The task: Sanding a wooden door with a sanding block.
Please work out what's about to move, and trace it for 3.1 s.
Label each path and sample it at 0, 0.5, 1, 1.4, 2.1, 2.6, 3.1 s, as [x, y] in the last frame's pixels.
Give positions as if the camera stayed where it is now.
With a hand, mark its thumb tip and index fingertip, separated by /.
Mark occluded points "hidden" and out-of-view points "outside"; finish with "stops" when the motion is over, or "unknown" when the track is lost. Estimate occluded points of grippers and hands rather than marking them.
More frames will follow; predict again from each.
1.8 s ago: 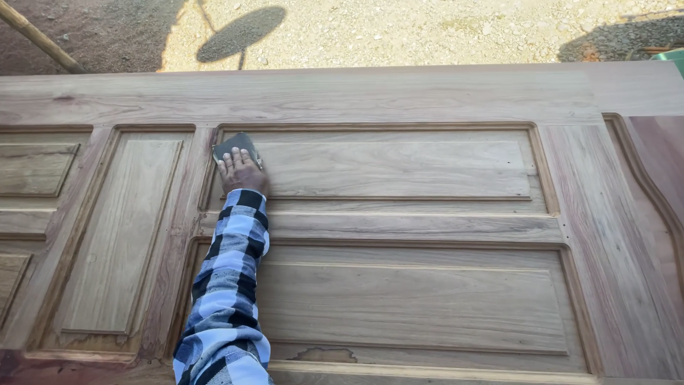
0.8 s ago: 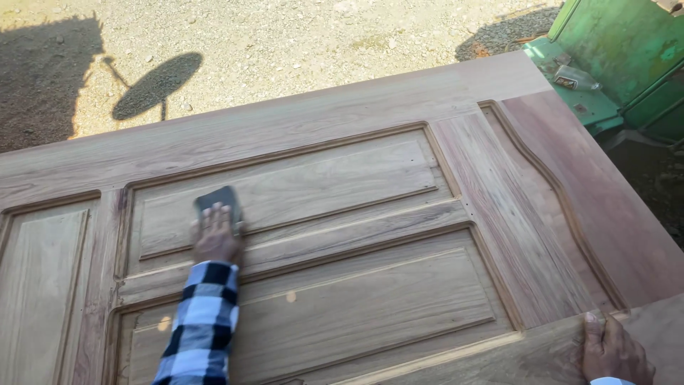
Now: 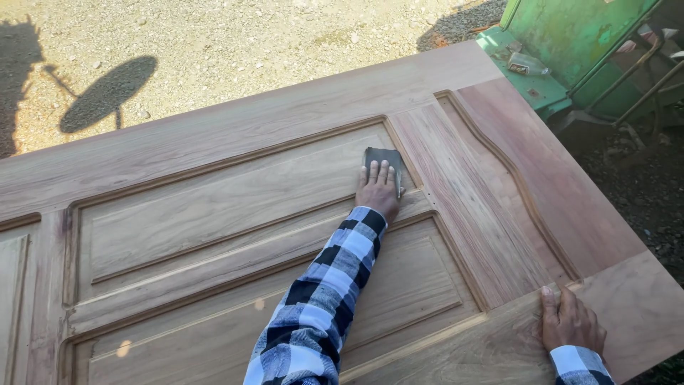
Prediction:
dark gray sanding block: [383, 170] [212, 225] [222, 223] [357, 202] [115, 303] [69, 312] [71, 321]
left hand: [398, 186]/[387, 165] [231, 240]/[220, 223] [245, 229]/[231, 216] [373, 218]/[362, 197] [149, 306]/[125, 291] [106, 308]/[74, 299] [102, 323]/[77, 306]
right hand: [545, 290]/[564, 288] [543, 288]/[556, 284] [540, 286]/[557, 284] [546, 284]/[563, 282] [542, 269]/[537, 276] [542, 273]/[545, 275] [535, 277]/[550, 280]

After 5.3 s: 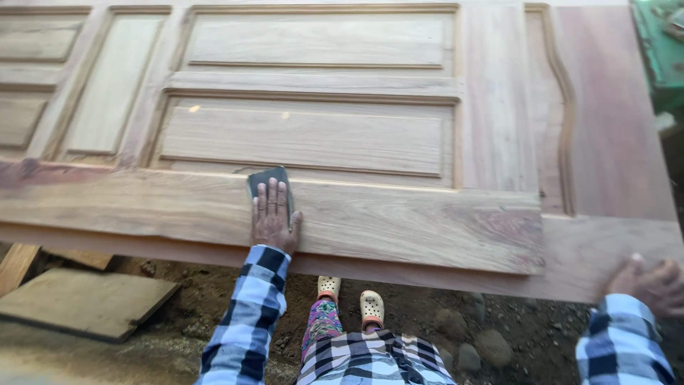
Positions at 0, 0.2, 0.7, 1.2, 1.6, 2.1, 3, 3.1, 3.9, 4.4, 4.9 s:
dark gray sanding block: [270, 194] [351, 198] [535, 223] [447, 217] [515, 215] [472, 248] [507, 271] [511, 270] [416, 221] [282, 188] [473, 220]
left hand: [299, 211]/[282, 183] [375, 226]/[362, 192] [554, 267]/[549, 223] [473, 251]/[464, 211] [532, 254]/[527, 212] [489, 294]/[484, 247] [513, 319]/[512, 269] [516, 320]/[520, 272] [431, 254]/[420, 215] [317, 196]/[293, 172] [493, 258]/[483, 213]

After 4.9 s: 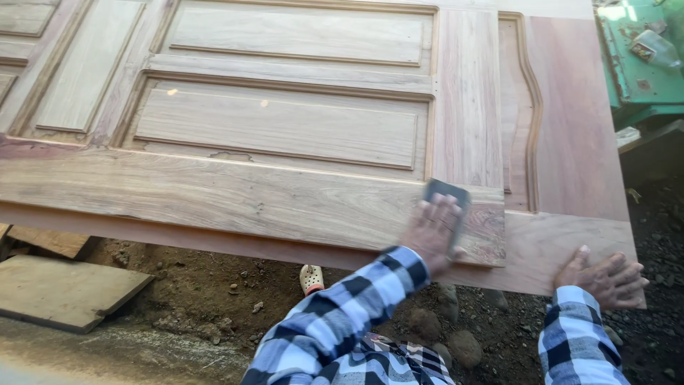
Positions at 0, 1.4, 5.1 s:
dark gray sanding block: [442, 209] [470, 219] [57, 183]
left hand: [461, 245]/[452, 202] [493, 262]/[480, 216] [99, 190]/[75, 169]

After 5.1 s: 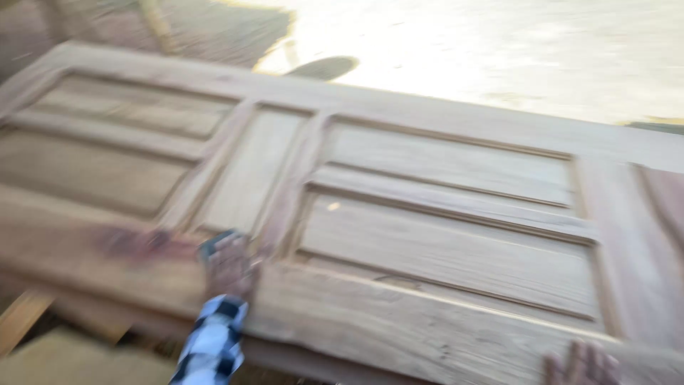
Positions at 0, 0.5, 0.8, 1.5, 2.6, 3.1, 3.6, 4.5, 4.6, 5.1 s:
dark gray sanding block: [223, 252] [390, 321] [312, 316] [334, 324] [301, 265] [317, 289] [217, 271] [378, 312] [373, 313] [441, 310]
left hand: [258, 263]/[240, 239] [409, 371]/[405, 316] [328, 363]/[327, 315] [350, 363]/[348, 319] [323, 291]/[315, 257] [338, 318]/[328, 280] [257, 282]/[239, 254] [323, 273]/[303, 240] [310, 272]/[289, 244] [314, 278]/[300, 252]

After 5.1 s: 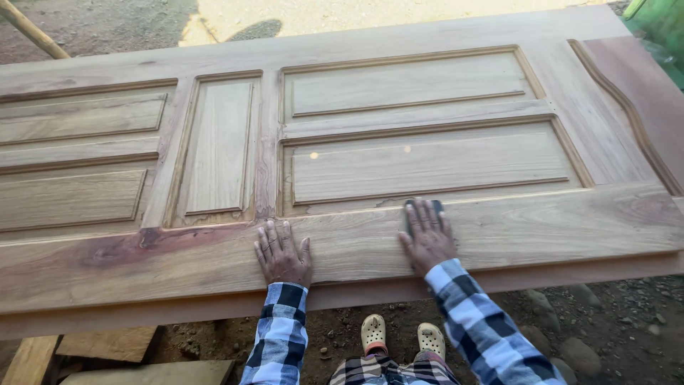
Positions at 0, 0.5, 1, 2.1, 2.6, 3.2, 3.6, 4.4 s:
dark gray sanding block: [425, 224] [540, 221] [383, 226] [387, 237] [338, 252] [557, 237] [413, 218] [538, 215]
right hand: [402, 233]/[412, 205] [503, 209]/[534, 195] [354, 244]/[370, 209] [364, 263]/[370, 228] [322, 285]/[326, 247] [520, 243]/[543, 220] [386, 240]/[402, 208] [502, 217]/[529, 200]

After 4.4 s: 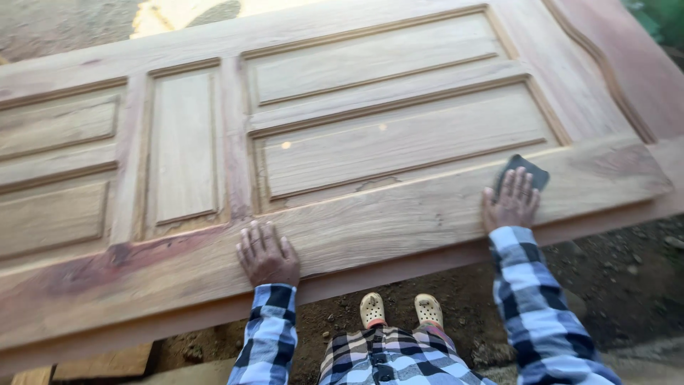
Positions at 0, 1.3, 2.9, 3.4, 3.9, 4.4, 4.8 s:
dark gray sanding block: [519, 183] [435, 223] [561, 175] [624, 138] [563, 160] [535, 168] [645, 179]
right hand: [485, 189]/[509, 168] [415, 247]/[430, 214] [537, 198]/[551, 167] [590, 154]/[607, 130] [543, 181]/[550, 151] [513, 196]/[520, 163] [614, 199]/[630, 168]

